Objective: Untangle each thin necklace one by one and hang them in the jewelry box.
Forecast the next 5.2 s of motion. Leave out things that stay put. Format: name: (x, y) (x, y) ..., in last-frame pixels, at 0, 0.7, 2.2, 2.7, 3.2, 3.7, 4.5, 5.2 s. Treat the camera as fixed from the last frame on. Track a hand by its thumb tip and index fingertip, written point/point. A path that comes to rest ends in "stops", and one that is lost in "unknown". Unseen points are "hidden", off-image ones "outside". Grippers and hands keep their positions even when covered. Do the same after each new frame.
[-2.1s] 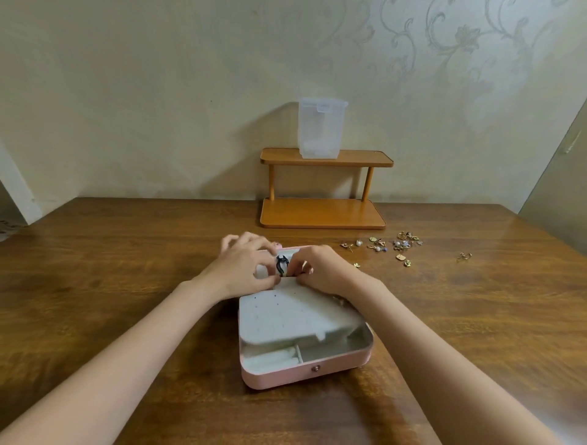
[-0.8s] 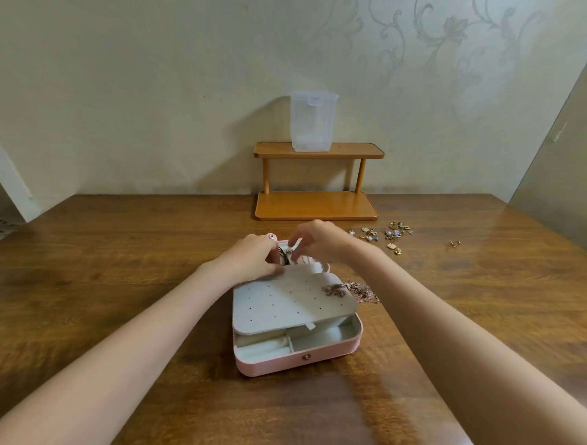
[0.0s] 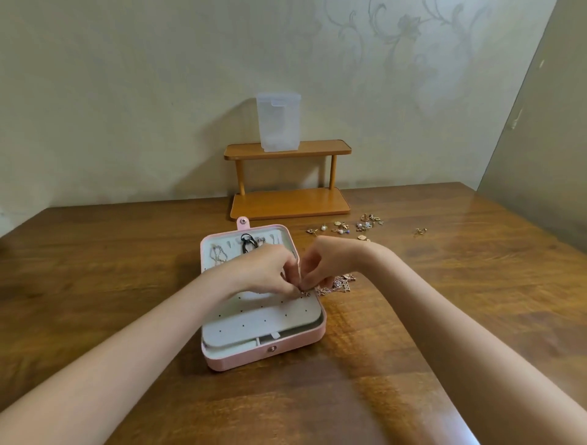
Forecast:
thin gold pendant necklace: (306, 292) (316, 257) (302, 194) (339, 206) (401, 242) (393, 255) (389, 248) (378, 245)
tangle of thin chain necklaces: (319, 290) (321, 272) (298, 153) (282, 184) (330, 261) (372, 243) (356, 259) (357, 248)
left hand: (300, 292)/(298, 289) (303, 250)/(313, 243) (298, 135)/(299, 138) (279, 165)/(283, 166) (338, 252)/(334, 252) (384, 243)/(385, 239) (374, 248)/(373, 249) (370, 228)/(367, 228)
right hand: (301, 287)/(304, 284) (304, 243)/(304, 248) (301, 236)/(303, 232) (364, 200)/(361, 209) (406, 212)/(403, 223) (397, 229)/(398, 240) (400, 241)/(404, 244) (391, 232)/(397, 237)

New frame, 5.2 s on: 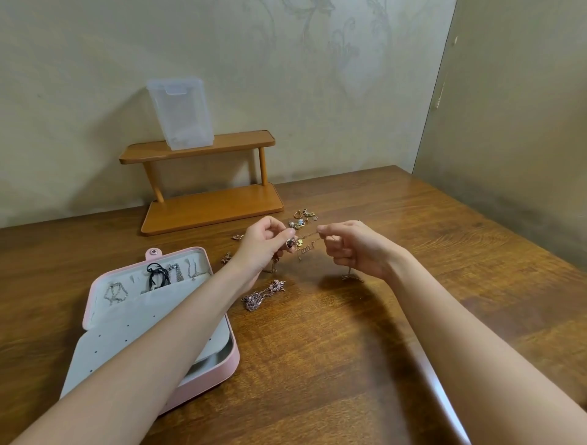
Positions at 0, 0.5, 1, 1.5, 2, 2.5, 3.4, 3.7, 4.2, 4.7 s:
thin gold pendant necklace: (305, 248) (305, 267) (306, 259) (291, 258) (318, 273) (317, 278) (295, 253) (301, 245) (308, 245) (300, 242)
tangle of thin chain necklaces: (280, 255) (290, 258) (283, 244) (265, 252) (275, 280) (270, 273) (241, 281) (234, 280) stops
left hand: (293, 229)/(289, 231) (294, 235)/(290, 240) (292, 218)/(286, 222) (285, 221)/(282, 226) (287, 269)/(282, 278) (283, 250)/(280, 264) (286, 238)/(285, 245) (280, 218)/(274, 236) (254, 203)/(246, 216) (244, 208)/(242, 232)
right hand: (315, 232)/(321, 238) (311, 255)/(313, 257) (316, 258)/(317, 257) (330, 201)/(333, 200) (331, 229)/(330, 231) (278, 274)/(276, 262) (306, 194)/(306, 194) (322, 185)/(316, 185) (307, 197)/(304, 195) (300, 191)/(301, 193)

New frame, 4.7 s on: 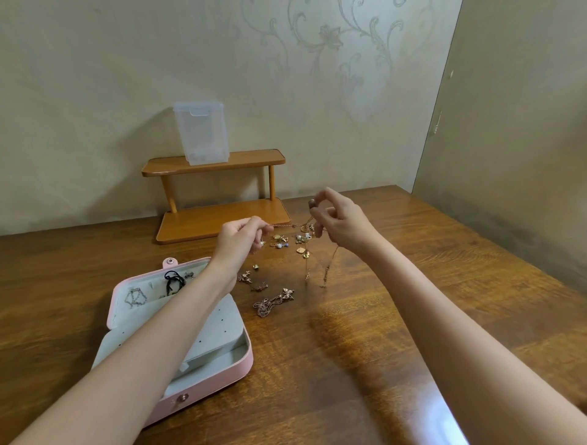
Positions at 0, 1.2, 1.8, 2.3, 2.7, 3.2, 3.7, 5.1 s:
thin gold pendant necklace: (310, 252) (298, 257) (289, 278) (311, 254) (358, 244) (307, 235) (294, 260) (295, 279)
left hand: (260, 220)/(258, 242) (288, 241)/(286, 252) (288, 218)/(283, 225) (286, 244)/(269, 234) (289, 263)/(284, 271) (300, 238)/(304, 226) (284, 248)/(291, 240) (292, 265)/(298, 263)
right hand: (311, 206)/(312, 208) (303, 246)/(307, 251) (288, 257)/(288, 270) (333, 227)/(326, 233) (356, 216)/(344, 220) (311, 200)/(301, 211) (305, 225)/(298, 234) (297, 263)/(297, 266)

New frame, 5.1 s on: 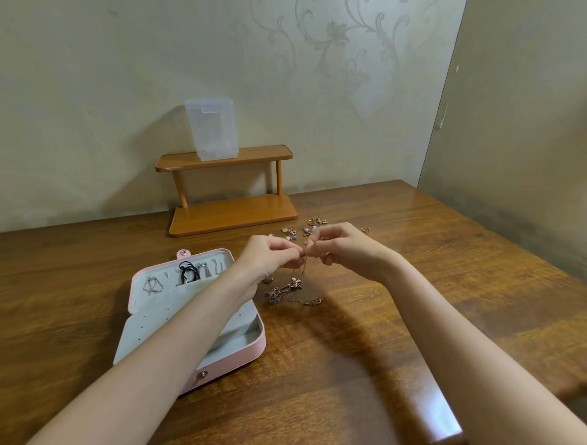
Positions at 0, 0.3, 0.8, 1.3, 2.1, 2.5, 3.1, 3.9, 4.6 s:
left hand: (301, 255)/(307, 253) (309, 246)/(308, 248) (306, 244)/(307, 244) (304, 250)/(299, 244) (307, 237)/(308, 236) (301, 239)/(300, 234) (294, 251)/(292, 246) (303, 239)/(303, 241) (307, 243)/(300, 241)
right hand: (306, 253)/(307, 255) (307, 249)/(308, 252) (306, 242)/(307, 251) (302, 246)/(304, 250) (306, 232)/(307, 242) (301, 236)/(303, 244) (299, 250)/(304, 255) (306, 236)/(303, 247) (303, 234)/(306, 236)

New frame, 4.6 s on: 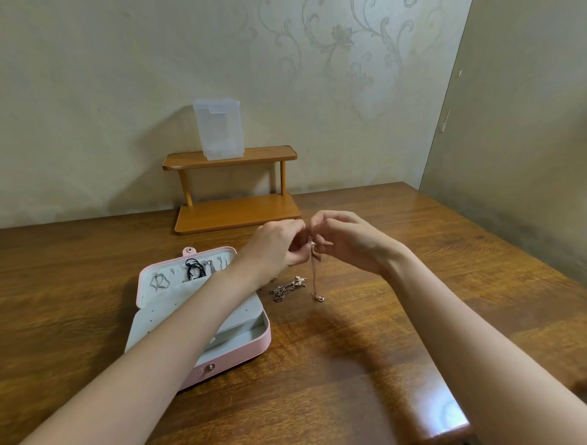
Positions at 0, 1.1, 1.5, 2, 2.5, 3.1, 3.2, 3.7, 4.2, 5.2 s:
pink jewelry box: (193, 312) (193, 312) (193, 312) (193, 312) (193, 312) (193, 312) (193, 312) (193, 312) (193, 312) (162, 308)
thin gold pendant necklace: (314, 260) (293, 221) (295, 237) (289, 221) (278, 194) (253, 145) (253, 177) (159, 230) (154, 218) (137, 218)
left hand: (312, 242)/(305, 239) (267, 217)/(264, 211) (247, 211)/(256, 215) (276, 170)/(304, 201) (258, 181)/(279, 204) (241, 205)/(242, 230) (215, 208)/(215, 228) (191, 205)/(187, 231) (160, 227)/(168, 245) (131, 237)/(137, 242)
right hand: (308, 232)/(312, 235) (321, 210)/(326, 215) (335, 203)/(341, 211) (309, 246)/(307, 250) (287, 197)/(289, 201) (274, 98)/(258, 96) (289, 133)/(280, 135) (167, 222)/(160, 228) (166, 161)/(172, 167) (122, 164)/(131, 176)

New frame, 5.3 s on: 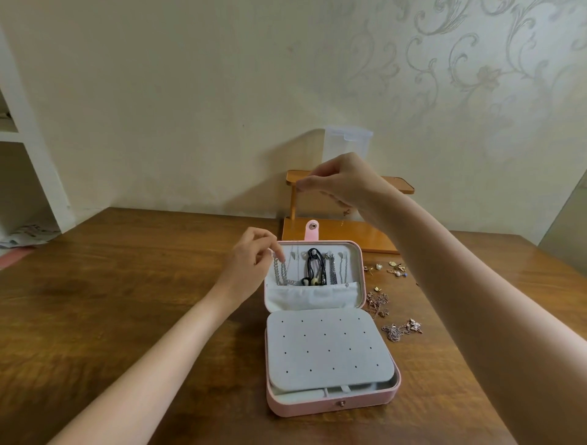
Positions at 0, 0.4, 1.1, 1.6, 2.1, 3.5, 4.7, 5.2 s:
pink jewelry box: (325, 328) (326, 329) (326, 332) (326, 332) (327, 334) (323, 334) (313, 318) (309, 320)
thin gold pendant necklace: (295, 234) (300, 240) (300, 256) (300, 259) (301, 265) (297, 266) (289, 260) (287, 264)
left hand: (269, 246)/(283, 259) (273, 243)/(282, 254) (298, 251)/(290, 245) (298, 248)/(293, 241) (295, 252)/(297, 241) (290, 253)/(285, 249) (280, 237)/(283, 235) (276, 240)/(280, 235)
right hand: (294, 181)/(297, 190) (297, 189)/(298, 196) (300, 230)/(304, 234) (318, 235)/(330, 241) (319, 257)/(330, 262) (305, 241)/(317, 255) (300, 253)/(292, 255) (295, 272)/(286, 270)

